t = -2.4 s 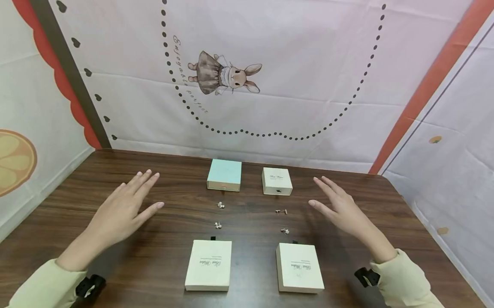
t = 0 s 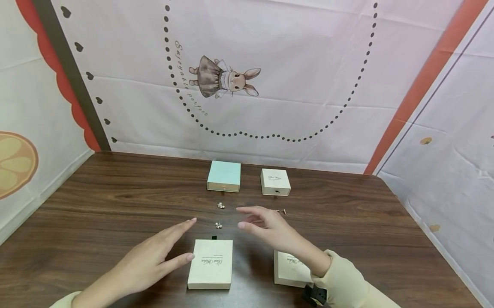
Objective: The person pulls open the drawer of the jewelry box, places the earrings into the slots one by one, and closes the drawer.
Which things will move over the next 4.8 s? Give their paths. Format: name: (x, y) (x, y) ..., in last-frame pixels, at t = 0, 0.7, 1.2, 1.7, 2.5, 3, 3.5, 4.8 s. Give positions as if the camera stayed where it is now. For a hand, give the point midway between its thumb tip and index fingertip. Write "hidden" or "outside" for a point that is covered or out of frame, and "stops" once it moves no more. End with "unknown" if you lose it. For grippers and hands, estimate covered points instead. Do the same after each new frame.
left hand: (191, 236) (198, 254) (199, 260) (197, 261) (198, 261) (196, 265) stops
right hand: (235, 218) (215, 227) (213, 233) (212, 238) stops

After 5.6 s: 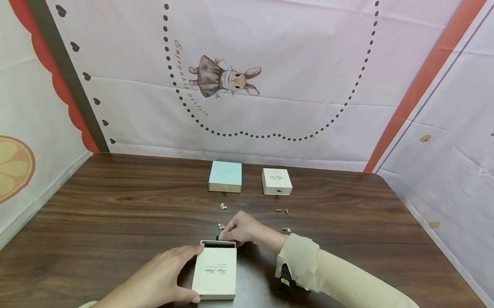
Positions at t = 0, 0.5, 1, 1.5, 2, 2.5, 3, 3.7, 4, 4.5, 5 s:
left hand: (200, 272) (199, 273) (199, 274) (198, 275) (197, 278) (196, 281) (195, 283) (196, 287) stops
right hand: (217, 241) (217, 239) (217, 237) (217, 236) (217, 235) (217, 234) (217, 234) (217, 234) (217, 234) (217, 229) (217, 228)

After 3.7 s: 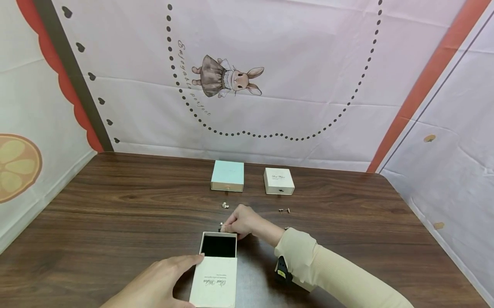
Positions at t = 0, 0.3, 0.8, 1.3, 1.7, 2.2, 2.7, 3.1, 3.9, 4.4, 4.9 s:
right hand: (219, 233) (219, 232) (219, 228) (220, 227) (220, 228) (220, 229) (223, 226) (217, 224) (216, 223) (214, 227) (213, 233)

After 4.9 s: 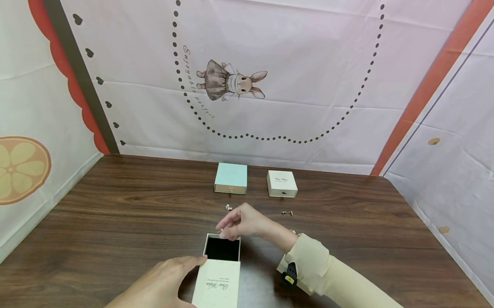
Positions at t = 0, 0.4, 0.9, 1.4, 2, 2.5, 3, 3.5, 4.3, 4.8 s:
pearl earring: (222, 231) (221, 234) (219, 240) (215, 245) (214, 248) stops
closed cream jewelry box: (299, 271) (299, 271) (299, 271) (305, 259) (307, 255) (307, 255) (307, 255) (307, 255) hidden hidden
right hand: (216, 234) (214, 239) (212, 245) (210, 252) (207, 254) (209, 255) (209, 255) (208, 245) (216, 226) (220, 229)

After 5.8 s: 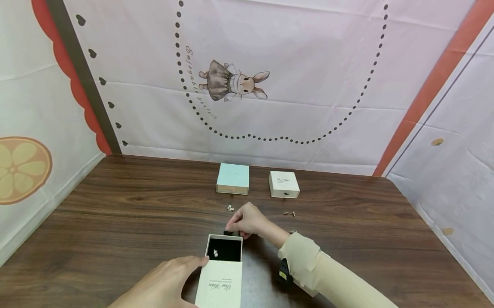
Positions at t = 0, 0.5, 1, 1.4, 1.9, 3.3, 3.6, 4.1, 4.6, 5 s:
pearl earring: (226, 228) hidden hidden hidden (230, 222) (233, 223) (234, 224) (231, 229) (232, 238) (231, 243)
right hand: (223, 231) (223, 227) (223, 227) (223, 223) (224, 223) (226, 225) (228, 228) (227, 234) (227, 244) (225, 249)

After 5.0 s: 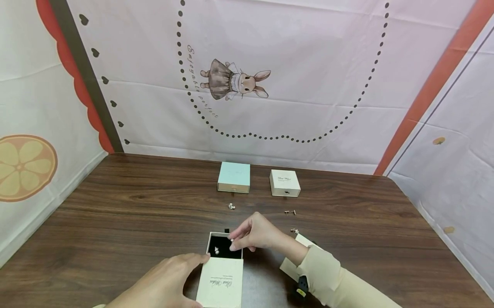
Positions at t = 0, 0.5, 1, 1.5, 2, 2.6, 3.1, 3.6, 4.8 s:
pearl earring: (232, 240) (231, 246) (231, 248) stops
right hand: (226, 246) (224, 253) (226, 253) (227, 253) (228, 251) (228, 251) (227, 245) (230, 235) (235, 239)

